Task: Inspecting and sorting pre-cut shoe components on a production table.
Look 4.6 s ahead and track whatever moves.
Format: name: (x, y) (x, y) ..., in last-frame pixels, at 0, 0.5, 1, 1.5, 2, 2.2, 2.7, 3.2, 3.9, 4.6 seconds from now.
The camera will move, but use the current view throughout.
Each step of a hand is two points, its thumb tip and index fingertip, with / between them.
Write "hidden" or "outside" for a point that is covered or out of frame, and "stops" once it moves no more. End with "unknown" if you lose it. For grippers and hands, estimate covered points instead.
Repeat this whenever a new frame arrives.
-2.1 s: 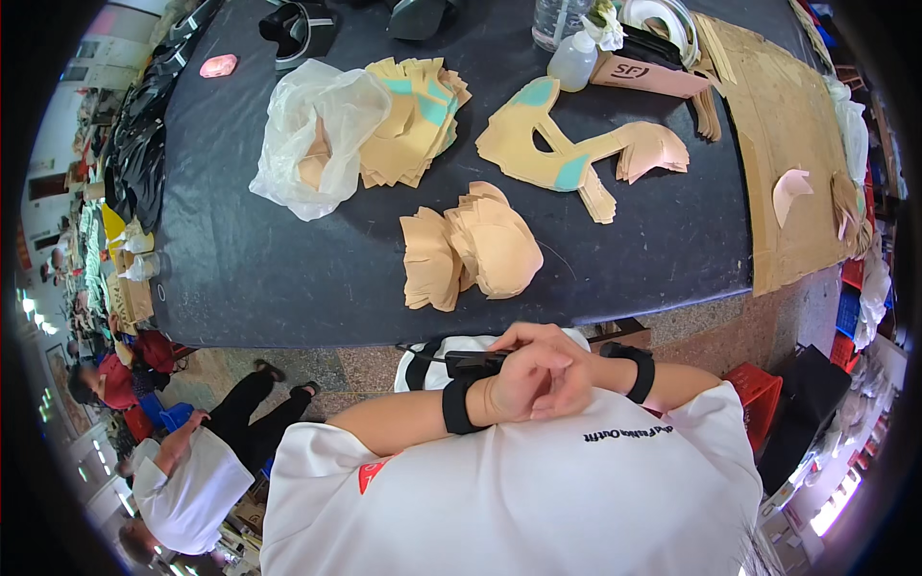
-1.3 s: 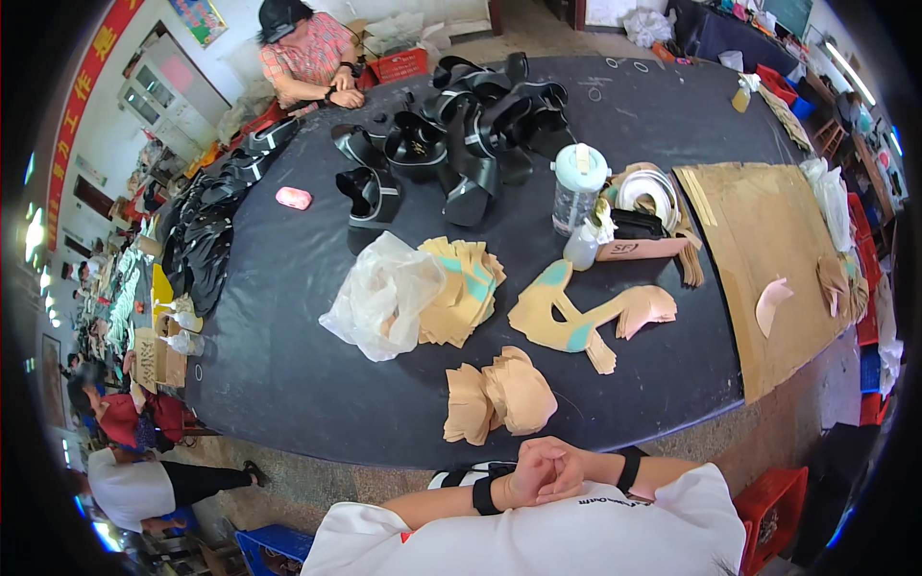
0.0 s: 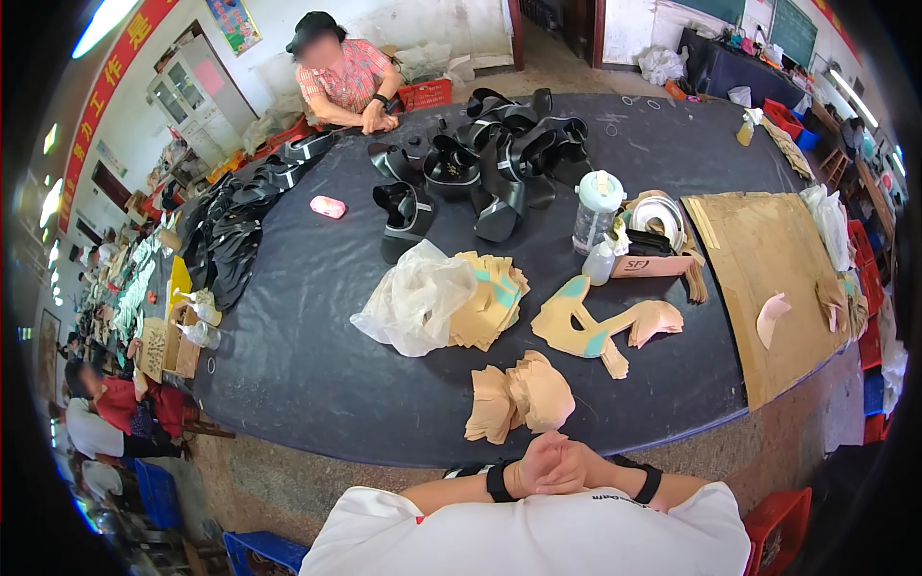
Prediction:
left hand: (566, 438)/(546, 479) (558, 430)/(541, 473) (544, 427)/(528, 469) (526, 403)/(519, 447) (531, 416)/(522, 459) (524, 418)/(515, 462) (521, 414)/(515, 458) (524, 410)/(514, 451) (513, 397)/(507, 436) (581, 454)/(587, 454)
right hand: (555, 433)/(557, 445) (558, 418)/(565, 433) (530, 412)/(544, 422) (511, 459)/(502, 453) (525, 472)/(516, 467) (522, 461)/(514, 455) (524, 464)/(516, 457) (530, 482)/(521, 477) (535, 455)/(529, 456) (464, 495)/(469, 476)

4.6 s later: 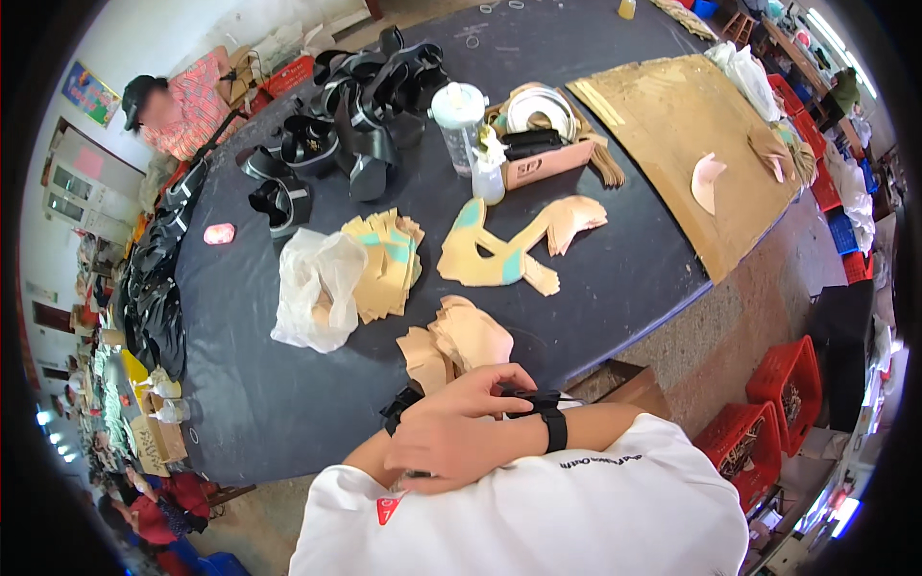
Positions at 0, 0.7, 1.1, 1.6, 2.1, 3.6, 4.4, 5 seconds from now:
small black cap: hidden hidden hidden (493, 382) (504, 361) (542, 312) hidden hidden
left hand: (527, 395)/(536, 391) (525, 444)/(533, 423) (538, 421)/(541, 411) (539, 428)/(536, 418) (542, 429)/(538, 408) (490, 381)/(489, 375) (510, 196)/(511, 204) (516, 184)/(537, 196)
right hand: (410, 485)/(407, 464) (437, 422)/(446, 406) (475, 377)/(484, 380) (482, 366)/(477, 381) (503, 343)/(493, 354) (531, 308)/(525, 299) (534, 151)/(532, 129) (530, 139)/(528, 126)

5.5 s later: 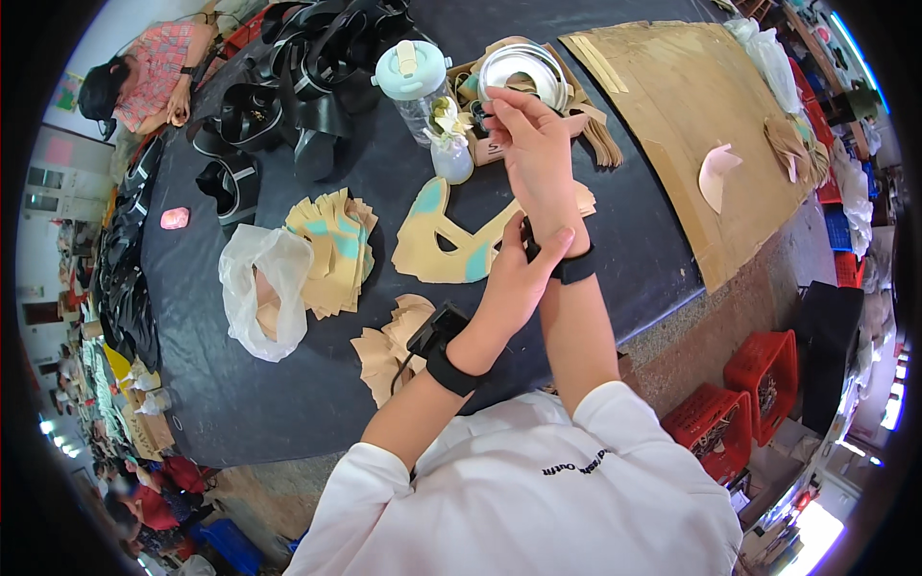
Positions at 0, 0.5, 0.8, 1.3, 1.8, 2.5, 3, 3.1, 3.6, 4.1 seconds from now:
left hand: (561, 229)/(532, 211) (491, 336)/(543, 289) (515, 356)/(501, 302) (481, 337)/(485, 318) (489, 434)/(477, 399) (536, 418)/(530, 404) (425, 265)/(424, 268) (459, 265)/(456, 258) (387, 278)/(383, 268) (390, 368)/(357, 351)
right hand: (503, 102)/(492, 92) (366, 205)/(364, 212) (378, 228)/(385, 226) (351, 227)/(364, 228) (372, 305)/(380, 300) (421, 450)/(396, 418) (425, 399)/(435, 364) (432, 381)/(419, 345) (382, 406)/(382, 392) (444, 355)/(464, 306)

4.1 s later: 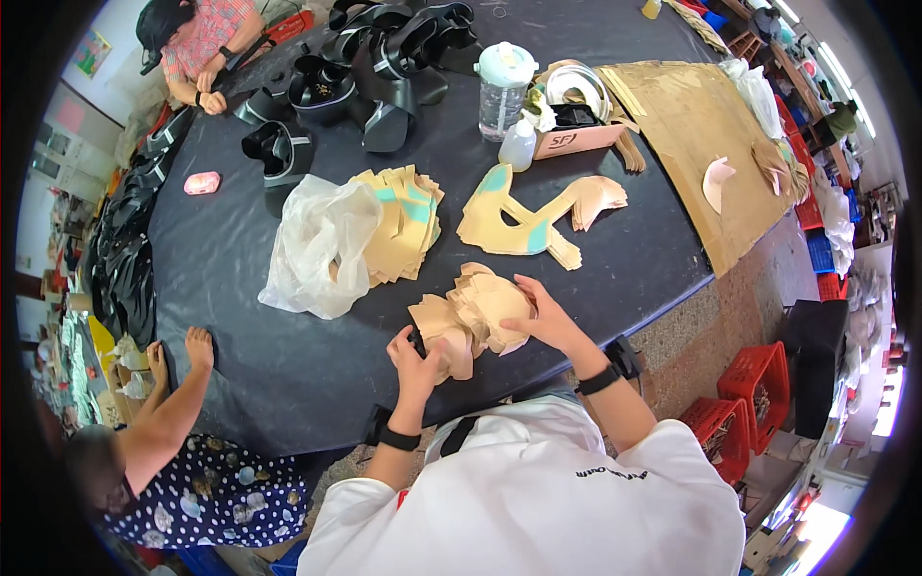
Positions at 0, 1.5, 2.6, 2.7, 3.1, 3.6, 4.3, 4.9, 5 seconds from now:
beige pre-cut shoe piece: (441, 331) (487, 348) (511, 368) (508, 369) (505, 370) (498, 344) (493, 336) (490, 306) (493, 313)
left hand: (438, 343)/(402, 326) (485, 354)/(467, 323) (503, 356)/(485, 328) (500, 357)/(484, 329) (497, 356)/(478, 327) (474, 328)/(454, 309) (475, 325)/(448, 307) (482, 324)/(457, 314) (480, 325)/(458, 314)
right hand: (504, 320)/(520, 278) (505, 345)/(494, 340) (517, 351)/(510, 345) (515, 351)/(509, 347) (510, 349)/(503, 344) (493, 327)/(489, 318) (487, 322)/(481, 308) (501, 313)/(482, 303) (502, 312)/(481, 303)

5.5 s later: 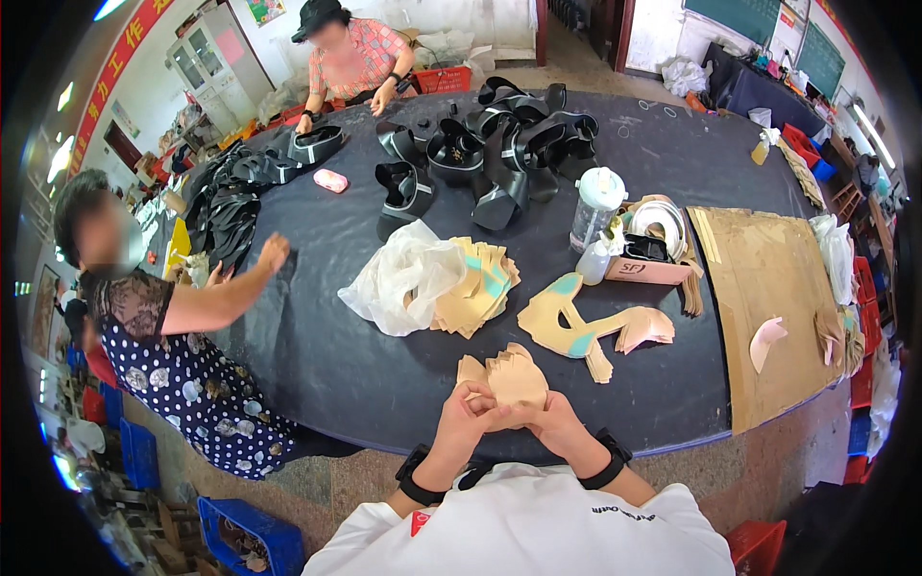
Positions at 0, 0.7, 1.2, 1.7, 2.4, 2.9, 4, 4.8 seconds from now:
beige pre-cut shoe piece: (516, 389) (522, 430) (509, 396) (509, 396) (509, 396) (509, 396) hidden hidden
beige pre-cut shoe piece: hidden (471, 397) (471, 397) (467, 388) (487, 427) (500, 435) (500, 398) (519, 375)
left hand: (503, 407)/(490, 393) (512, 443)/(503, 424) (454, 406)/(457, 386) (448, 411)/(460, 392) (488, 423)/(489, 424) (500, 429)/(501, 429) (489, 392)/(493, 394) (515, 386)/(518, 376)
right hand: (521, 401)/(508, 391) (520, 446)/(510, 433) (536, 389)/(542, 371) (475, 406)/(475, 401) (507, 424)/(497, 413) (515, 428)/(509, 420) (509, 393)/(502, 382) (527, 389)/(518, 372)

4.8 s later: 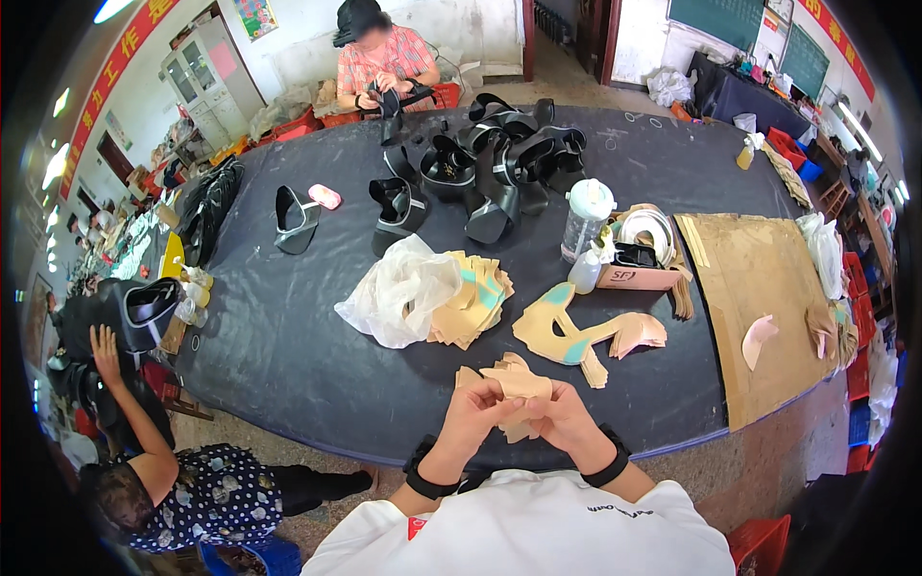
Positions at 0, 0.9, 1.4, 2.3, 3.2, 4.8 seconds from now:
beige pre-cut shoe piece: (519, 389) (518, 456) (526, 397) hidden hidden hidden
beige pre-cut shoe piece: hidden (470, 405) (466, 401) (510, 417) (526, 440) (519, 422)
left hand: (516, 401)/(518, 390) (504, 472)/(513, 470) (443, 421)/(443, 394) (485, 412)/(493, 409) (528, 432)/(533, 426) (520, 418)/(528, 415)
right hand: (528, 403)/(518, 386) (528, 476)/(514, 465) (477, 434)/(475, 419) (544, 403)/(542, 395) (544, 427)/(537, 420) (539, 415)/(533, 404)

